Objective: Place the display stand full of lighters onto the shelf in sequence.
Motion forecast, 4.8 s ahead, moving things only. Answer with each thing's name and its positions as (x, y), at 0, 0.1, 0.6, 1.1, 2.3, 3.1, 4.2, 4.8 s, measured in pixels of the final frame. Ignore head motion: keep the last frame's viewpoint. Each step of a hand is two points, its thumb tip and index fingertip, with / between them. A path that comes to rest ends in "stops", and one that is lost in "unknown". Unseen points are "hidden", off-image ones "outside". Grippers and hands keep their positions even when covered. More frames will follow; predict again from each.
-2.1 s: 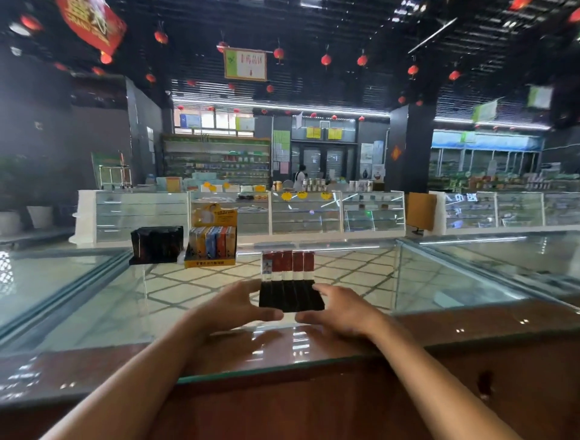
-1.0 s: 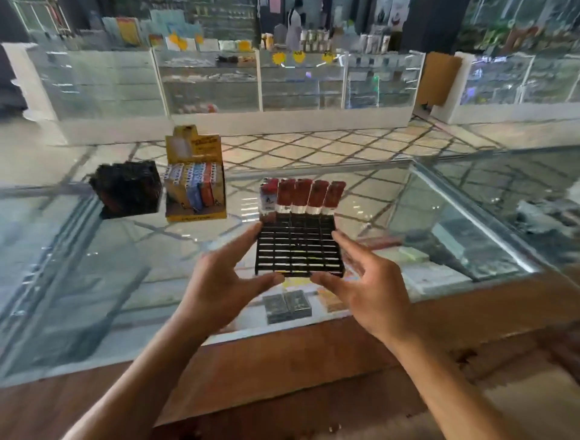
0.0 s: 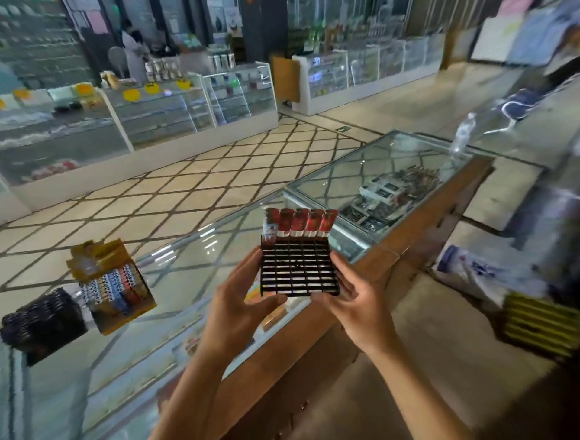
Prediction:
black display stand with red lighters: (298, 257) (326, 245) (464, 192) (574, 176) outside outside outside outside
left hand: (288, 294)/(272, 240) (315, 280)/(304, 227) (450, 220)/(449, 178) (544, 200)/(540, 167) outside outside outside outside
right hand: (314, 296)/(330, 251) (338, 286)/(355, 244) (469, 222)/(485, 200) (571, 205)/outside outside outside outside outside

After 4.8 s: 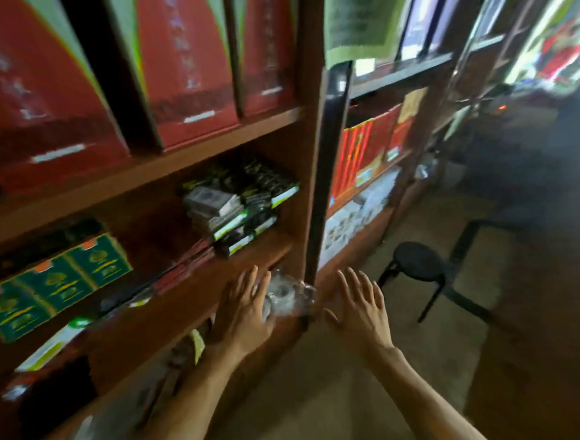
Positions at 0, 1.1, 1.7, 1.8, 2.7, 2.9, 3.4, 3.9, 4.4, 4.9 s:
left hand: (276, 317)/(266, 278) outside outside outside outside outside outside outside outside outside
right hand: (324, 309)/(342, 274) outside outside outside outside outside outside outside outside outside

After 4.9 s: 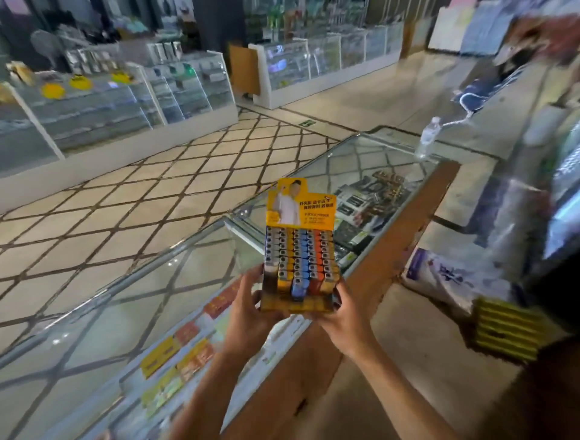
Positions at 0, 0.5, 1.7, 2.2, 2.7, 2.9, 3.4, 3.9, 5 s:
yellow display box of colorful lighters: (300, 255) (476, 227) outside outside outside outside outside outside hidden
left hand: (293, 308)/(268, 267) (445, 274)/(433, 233) unknown
right hand: (300, 309)/(318, 272) (468, 270)/(489, 244) outside outside outside outside outside outside outside

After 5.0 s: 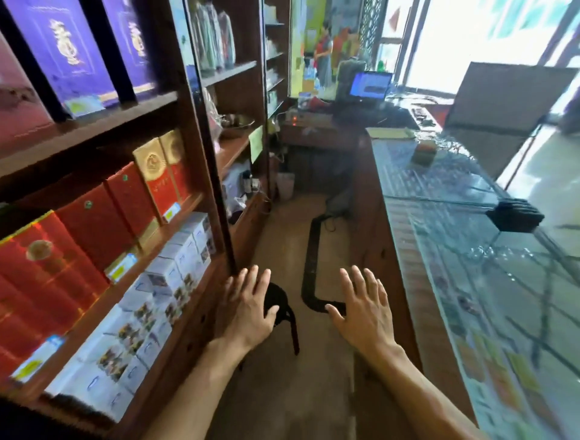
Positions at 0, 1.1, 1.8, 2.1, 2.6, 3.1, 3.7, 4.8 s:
black display stand with black lighters: (515, 216) (515, 216) (515, 216) (515, 216) (513, 211) (520, 212) (571, 285) hidden
left hand: (278, 308)/(267, 270) (431, 212)/(438, 196) (477, 203)/(486, 191) (484, 211)/(495, 199) (495, 215)/(518, 203) (497, 213)/(527, 195) (522, 272)/outside unknown
right hand: (328, 306)/(345, 272) (461, 225)/(492, 220) (491, 215)/(522, 223) (489, 215)/(524, 223) (498, 207)/(528, 205) (497, 207)/(540, 210) (527, 264)/outside unknown

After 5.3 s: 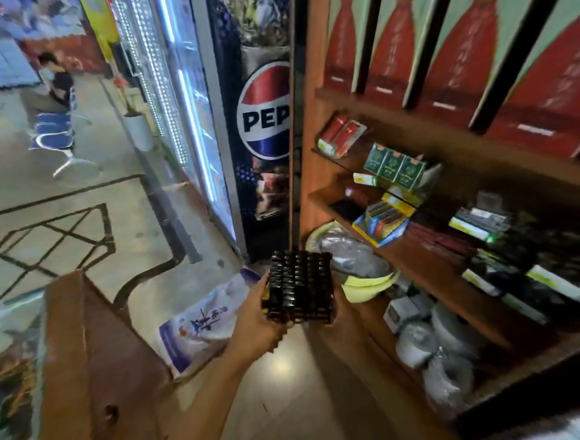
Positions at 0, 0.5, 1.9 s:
black display stand with black lighters: (300, 286) (392, 246) (415, 244)
left hand: (295, 308)/(291, 273) (380, 266)/(376, 226) (398, 251)/(403, 233)
right hand: (305, 319)/(320, 273) (382, 272)/(408, 249) (405, 260)/(437, 250)

